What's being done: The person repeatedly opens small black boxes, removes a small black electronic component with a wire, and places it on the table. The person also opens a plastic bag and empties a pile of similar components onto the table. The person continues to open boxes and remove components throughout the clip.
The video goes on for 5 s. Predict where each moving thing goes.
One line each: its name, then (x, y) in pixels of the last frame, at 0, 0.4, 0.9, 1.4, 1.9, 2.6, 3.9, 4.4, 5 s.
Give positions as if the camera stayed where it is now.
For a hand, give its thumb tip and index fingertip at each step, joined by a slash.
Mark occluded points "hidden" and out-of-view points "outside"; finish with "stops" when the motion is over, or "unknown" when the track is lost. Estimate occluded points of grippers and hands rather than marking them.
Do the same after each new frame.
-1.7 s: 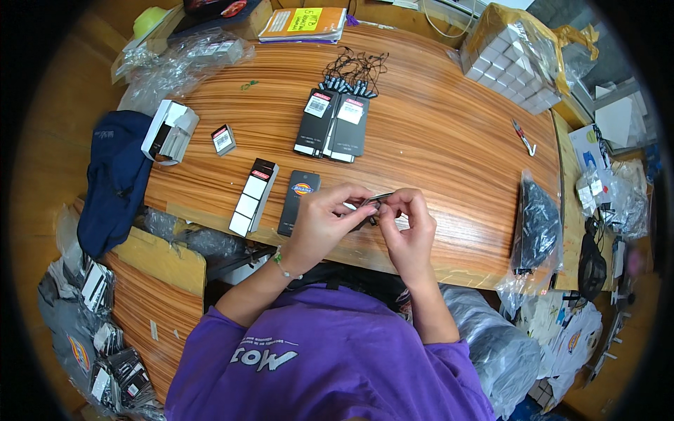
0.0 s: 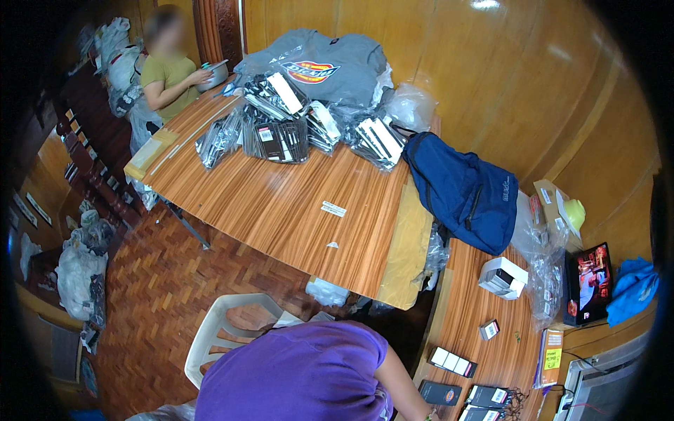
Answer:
black hang tag with small barcode card: hidden hidden hidden hidden hidden hidden (504, 418) outside outside
long white tag with red header: (452, 361) (452, 361) (452, 361) (452, 361) (452, 361) (448, 343) outside outside (529, 407)
left hand: outside outside outside outside outside (454, 346)/(462, 337) outside outside outside

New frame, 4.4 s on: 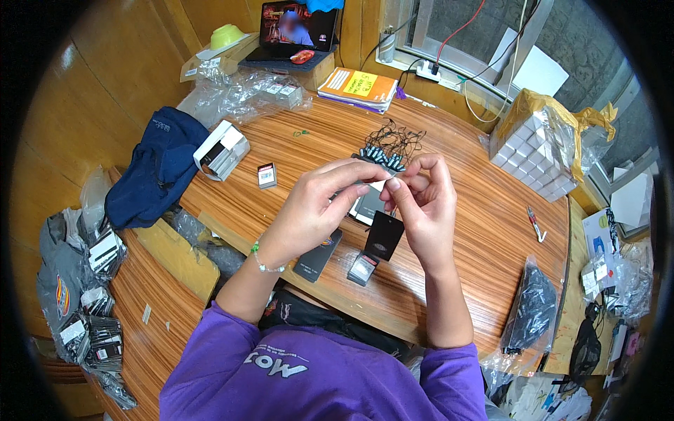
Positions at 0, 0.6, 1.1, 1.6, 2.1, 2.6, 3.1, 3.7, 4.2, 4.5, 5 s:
black hang tag with small barcode card: (383, 236) (368, 216) (389, 214) (390, 214) (395, 242) (378, 214) (365, 229) (390, 229) (380, 230) (364, 221) (357, 228)
black string with plastic seal: (391, 205) (364, 224) (403, 183) (419, 200) (431, 190) (414, 187) (370, 172) (366, 183) (375, 189) (370, 197) (380, 178)
long white tag with red header: (374, 183) (342, 155) (387, 182) (412, 207) (415, 200) (385, 177) (381, 167) (355, 200) (354, 216) (353, 225) (351, 239)
left hand: (364, 188)/(381, 173) (364, 193)/(383, 185) (374, 194)/(374, 188) (407, 237)/(405, 206) (405, 232)/(391, 225) (380, 206)/(369, 196) (359, 190)/(358, 181) (362, 189)/(363, 173) (366, 186)/(367, 183) (363, 192)/(360, 195) (377, 172)/(372, 165)
right hand: (392, 180)/(405, 172) (400, 172)/(397, 167) (463, 158)/(456, 153) (466, 156)/(458, 153) (473, 155)/(466, 151) (465, 159)/(461, 155) (388, 185)/(386, 185) (388, 184)/(386, 178) (382, 188)/(387, 186) (369, 202)/(379, 192) (378, 181)/(373, 191)

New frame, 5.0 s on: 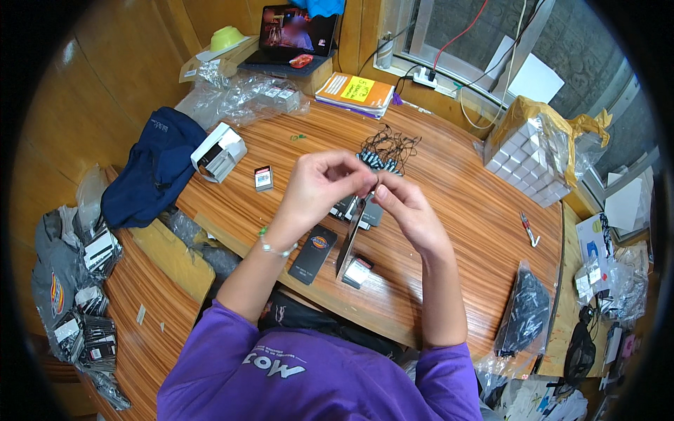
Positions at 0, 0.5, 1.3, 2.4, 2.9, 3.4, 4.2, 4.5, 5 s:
black hang tag with small barcode card: (352, 232) (384, 212) (356, 228) (346, 188) stops
black string with plastic seal: (375, 183) (412, 153) (407, 165) (388, 144) (377, 158) hidden hidden hidden hidden
stack of black Dickies tags: (213, 155) (213, 155) (213, 155) (213, 155) (213, 155) (216, 151) (201, 143) (240, 165) (445, 274)
left hand: (372, 177)/(367, 170) (384, 203)/(382, 179) (372, 213)/(382, 188) (352, 176)/(358, 159) (268, 155)/(262, 143) (222, 168)/(210, 152) (195, 150)/(190, 154) (232, 186)/(237, 174) (422, 328)/(430, 301)
right hand: (373, 186)/(368, 196) (413, 163)/(395, 175) (401, 169)/(383, 167) (416, 103)/(408, 104) (416, 121)/(412, 122) (402, 159)/(388, 154) (403, 168)/(387, 163) (360, 211)/(355, 192) (442, 285)/(461, 273)

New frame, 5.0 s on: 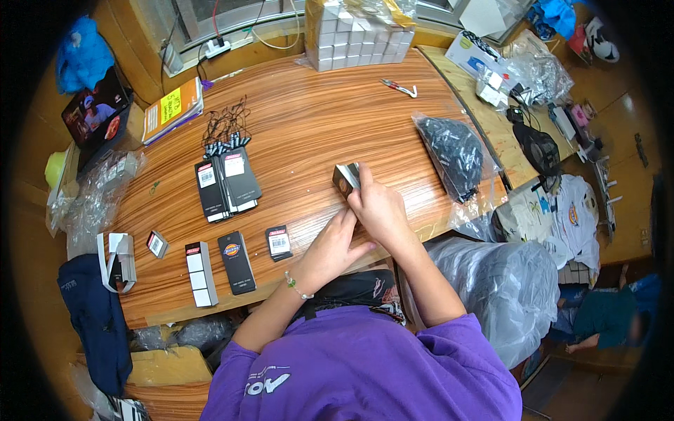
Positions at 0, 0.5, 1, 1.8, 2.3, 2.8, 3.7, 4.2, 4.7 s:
stack of black Dickies tags: (348, 181) (351, 188) (360, 186) (352, 206) (228, 268) (234, 261) stops
clear plastic bag of black strings: (455, 158) (455, 158) (455, 158) (455, 158) (455, 158) (455, 158) (428, 115) (431, 115) (411, 118)
left hand: (371, 240)/(358, 212) (352, 177)/(347, 170) (377, 180)/(357, 154) (360, 219)/(357, 186) (228, 284)/(210, 265) (193, 289)/(175, 271) (156, 272)/(142, 266) stops
right hand: (355, 191)/(364, 168) (355, 196)/(361, 180) (362, 205)/(375, 184) (368, 221)/(375, 187) (232, 249)/(221, 235) (355, 182)/(358, 154) (437, 131)/(438, 129) (435, 141)/(439, 132) (459, 111)/(462, 112)

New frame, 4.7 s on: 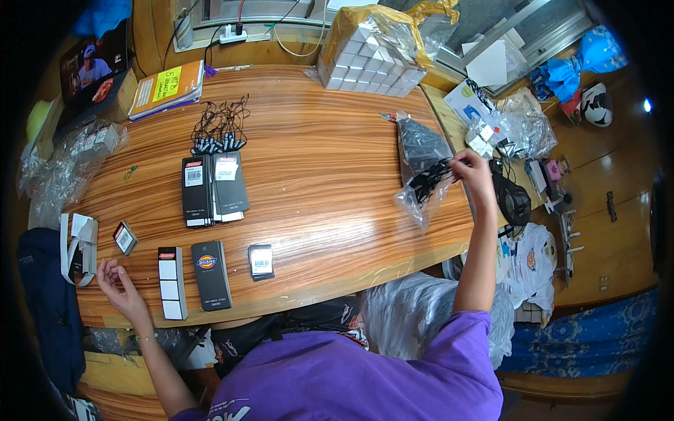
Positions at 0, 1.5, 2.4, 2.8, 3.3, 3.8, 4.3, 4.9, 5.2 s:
bunch of black strings with seals: (432, 177) (516, 135) (346, 199) (339, 195) stops
small bunch of black strings with seals: hidden hidden hidden hidden (414, 165) (395, 172) (363, 200) stops
bunch of black strings with seals: hidden hidden hidden hidden hidden hidden (412, 185) (454, 162) (453, 163)
left hand: (118, 269)/(105, 258) (120, 267)/(112, 257) (121, 269)/(114, 259) (123, 266)/(119, 258) unknown
right hand: (454, 159)/(457, 160) (577, 99)/(576, 95) (401, 180)/(395, 166) (396, 198)/(387, 168) (439, 150)/(436, 146) (424, 154)/(415, 152) (423, 194)/(420, 180) (492, 144)/(496, 141) (487, 138)/(491, 134)

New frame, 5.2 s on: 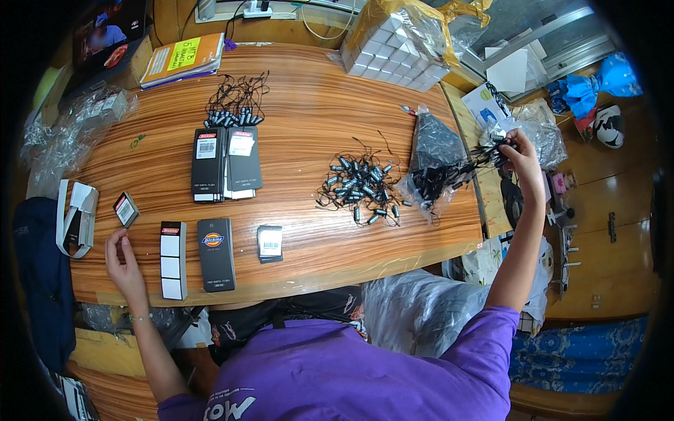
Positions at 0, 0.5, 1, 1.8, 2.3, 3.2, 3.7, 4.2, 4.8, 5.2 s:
clear plastic bag of black strings: (436, 155) (436, 155) (436, 155) (441, 157) (439, 160) (439, 160) (450, 153) (463, 150) (454, 128) (440, 160)
bunch of black strings with seals: (470, 163) (519, 137) (380, 188) (371, 194) stops
right hand: (505, 143)/(510, 140) (565, 115)/(566, 107) (427, 177)/(421, 158) (457, 172)/(458, 160) (464, 198)/(468, 188) (456, 185)/(459, 177) (496, 168)/(492, 174) (524, 105)/(524, 114) (514, 122)/(514, 130) (475, 162)/(482, 155)

